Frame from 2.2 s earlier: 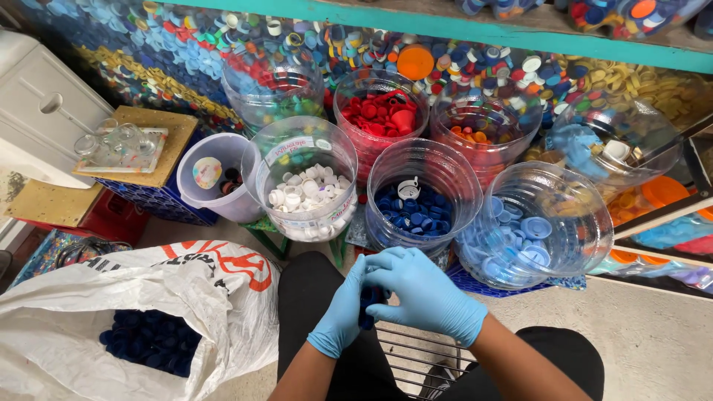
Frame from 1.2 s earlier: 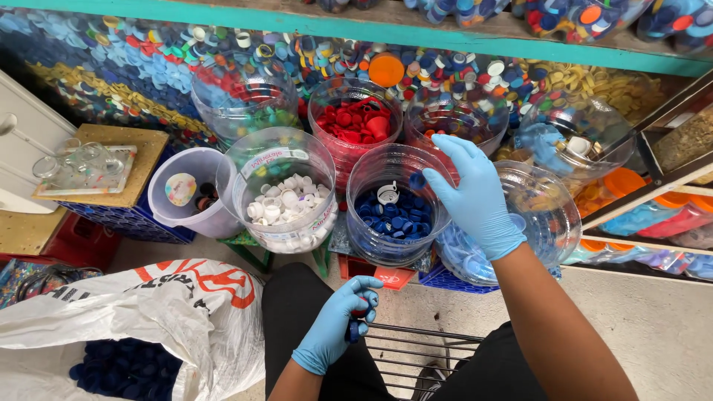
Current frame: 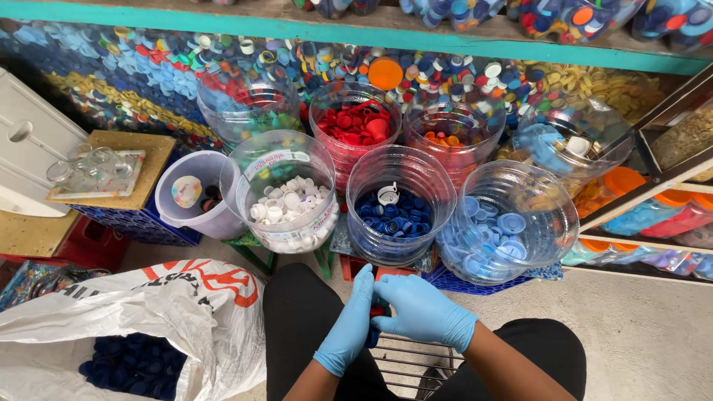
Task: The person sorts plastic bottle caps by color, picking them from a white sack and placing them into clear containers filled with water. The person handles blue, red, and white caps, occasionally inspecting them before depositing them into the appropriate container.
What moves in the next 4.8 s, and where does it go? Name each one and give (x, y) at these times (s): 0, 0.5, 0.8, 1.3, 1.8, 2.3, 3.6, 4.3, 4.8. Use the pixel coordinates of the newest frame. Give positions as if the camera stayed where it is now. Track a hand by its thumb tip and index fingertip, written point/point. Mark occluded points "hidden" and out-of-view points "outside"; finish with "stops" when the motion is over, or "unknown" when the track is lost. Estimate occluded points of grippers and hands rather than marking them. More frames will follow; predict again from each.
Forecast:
handful of dark blue caps: (373, 330) (382, 322) (358, 324) (302, 323) (328, 299) (375, 306) (377, 305) (373, 310) (385, 310)
red bottle cap: (377, 312) (392, 287) (387, 144) (357, 62) hidden hidden hidden hidden hidden
dark blue bottle cap: hidden hidden hidden hidden hidden hidden hidden (404, 218) (460, 134)
left hand: (367, 273)/(366, 263) (381, 271)/(396, 308) (355, 272)/(377, 273) (303, 283)/(323, 266) (312, 262)/(332, 255) (370, 274)/(376, 274) (376, 278)/(408, 280) (377, 285)/(397, 273) (378, 320)/(399, 288)
right hand: (373, 322)/(376, 303) (386, 301)/(390, 284) (384, 150)/(386, 138) (350, 68)/(360, 48) (365, 232)/(354, 222) (380, 326)/(366, 303) (413, 178)/(434, 121) (396, 229)/(390, 201) (444, 145)/(460, 113)

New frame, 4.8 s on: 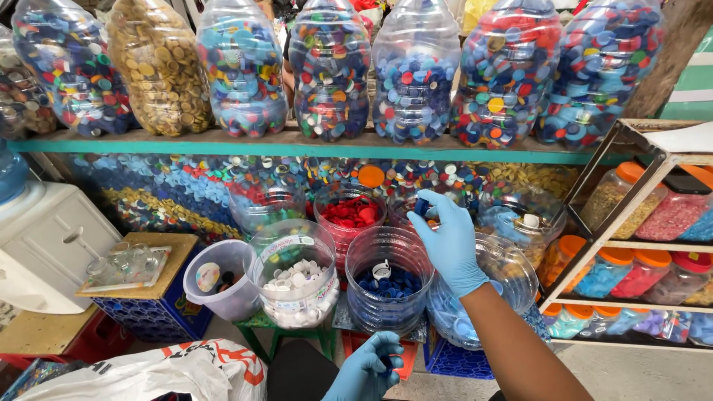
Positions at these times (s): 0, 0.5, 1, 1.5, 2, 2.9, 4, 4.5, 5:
dark blue bottle cap: hidden (384, 356) (384, 345) (358, 392) stops
blue cap with liner: hidden hidden hidden hidden hidden (409, 275) (392, 280) (405, 278) (414, 267)
left hand: (380, 371)/(396, 341) (383, 350)/(387, 318) (380, 343)/(379, 322) (371, 275)/(374, 277) (367, 288)/(377, 282) (410, 279)/(407, 259) (404, 270)/(403, 264) (406, 275)/(409, 264) (409, 278)/(412, 258)
right hand: (412, 214)/(419, 194) (393, 250)/(391, 223) (377, 344)/(372, 331) (415, 285)/(417, 265) (390, 357)/(377, 346) (423, 281)/(441, 242) (421, 287)/(424, 239) (405, 285)/(404, 262) (415, 271)/(410, 256)

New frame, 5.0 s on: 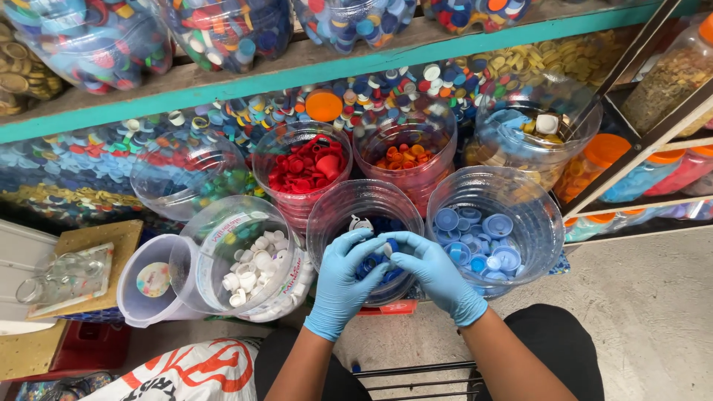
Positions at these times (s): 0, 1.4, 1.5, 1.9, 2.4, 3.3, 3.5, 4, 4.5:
blue cap with liner: (389, 248) (395, 268) (394, 270) (399, 269) (399, 282) (402, 307) (403, 314) (402, 318) (397, 317)
white cap liner: (387, 250) (394, 269) (394, 272) (399, 271) (400, 282) (404, 304) (402, 318) (400, 323) (397, 318)
left hand: (384, 264)/(383, 239) (389, 275)/(392, 265) (389, 276)/(390, 264) (394, 280)/(393, 264) (403, 292)/(398, 271) (404, 323)/(398, 303) (413, 328)/(405, 298) (412, 332)/(396, 311) (404, 325)/(395, 296)
right hand: (390, 254)/(382, 230) (397, 272)/(385, 258) (397, 274)/(384, 262) (402, 272)/(389, 255) (405, 283)/(393, 272) (400, 309)/(385, 296) (406, 315)/(391, 302) (408, 320)/(392, 308) (407, 307)/(385, 306)

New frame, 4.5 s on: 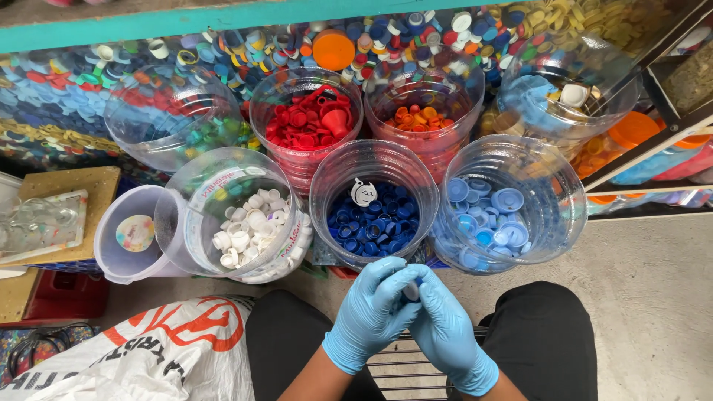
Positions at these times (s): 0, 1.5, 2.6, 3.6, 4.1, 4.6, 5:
blue cap with liner: (411, 291) (413, 299) (406, 184) hidden hidden hidden hidden
white cap liner: (411, 292) (393, 299) (341, 277) hidden hidden hidden hidden
left hand: (418, 299)/(412, 269) (410, 309)/(398, 284) (358, 282)/(336, 272) (62, 370)/(60, 368) (202, 390)/(174, 367) (189, 386)/(181, 377) (159, 384)/(158, 382)
right hand: (423, 281)/(398, 279) (424, 292)/(412, 280) (398, 195)/(394, 163) (415, 316)/(396, 299) unknown

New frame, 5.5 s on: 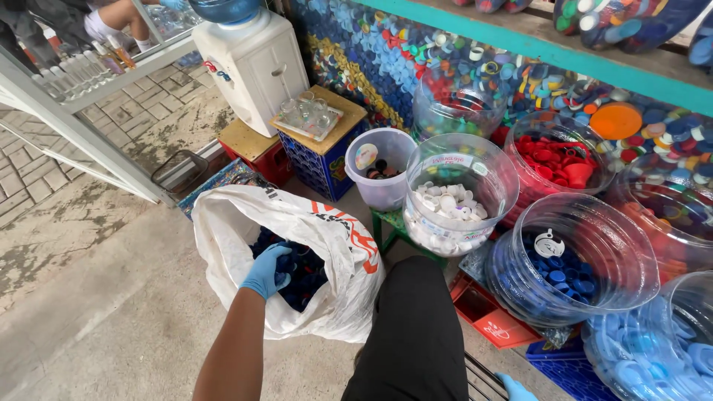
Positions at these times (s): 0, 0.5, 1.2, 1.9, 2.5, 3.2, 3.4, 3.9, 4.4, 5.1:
handful of dark blue caps: (283, 264) (286, 263) (295, 270) (283, 267) (375, 281) (517, 364) (508, 365) (497, 362) (497, 364) (502, 348)
dark blue bottle cap: hidden hidden hidden hidden hidden (555, 346) (640, 316) (696, 271) (703, 261) hidden
left hand: (289, 248)/(287, 247) (283, 244)/(285, 245) (295, 252)/(296, 248) (285, 253)/(281, 248) (386, 268)/(381, 259) (536, 366)/(556, 343) (524, 367)/(547, 344) (516, 362)/(535, 351) (515, 362)/(535, 350) (520, 336)/(535, 319)
right hand: outside/(494, 370) (478, 396)/(494, 371) (480, 400)/(496, 373) (479, 398)/(495, 372) (487, 361)/(489, 345) (551, 353)/(555, 331) (632, 324)/(654, 290) (680, 282)/(706, 256) (687, 271)/(711, 243) (580, 348)/(569, 320)

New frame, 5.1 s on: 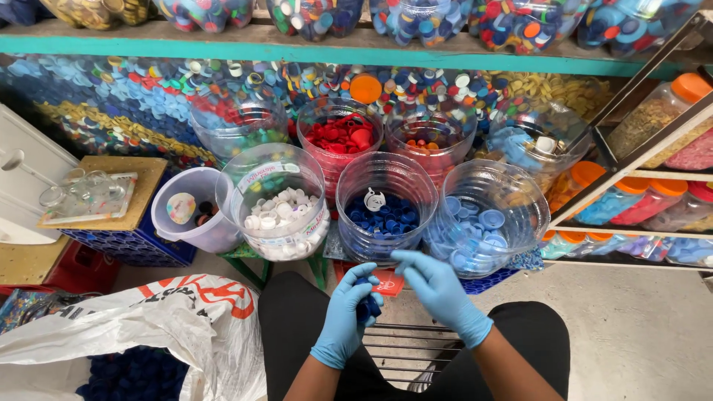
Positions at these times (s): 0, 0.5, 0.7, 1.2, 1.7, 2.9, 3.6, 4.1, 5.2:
handful of dark blue caps: (365, 304) (373, 304) (376, 305) (370, 304) (369, 303) (364, 302) (364, 304) (363, 297) (387, 298)
dark blue bottle cap: hidden hidden hidden (397, 277) (414, 186) hidden hidden hidden hidden
dark blue bottle cap: hidden hidden hidden hidden hidden (375, 284) (410, 190) hidden hidden
left hand: (372, 286)/(376, 265) (370, 280)/(377, 268) (373, 281)/(380, 269) (370, 281)/(375, 275) (371, 279)/(378, 278) (361, 278)/(362, 278) (362, 277)/(361, 278) (359, 275)/(360, 274) (389, 276)/(395, 280)
right hand: (406, 269)/(392, 253) (384, 318)/(381, 287) (385, 315)/(380, 287) (396, 283)/(392, 263) (413, 197)/(419, 170) (370, 296)/(369, 274) (406, 199)/(421, 159) (368, 295)/(363, 265) (384, 300)/(385, 288)

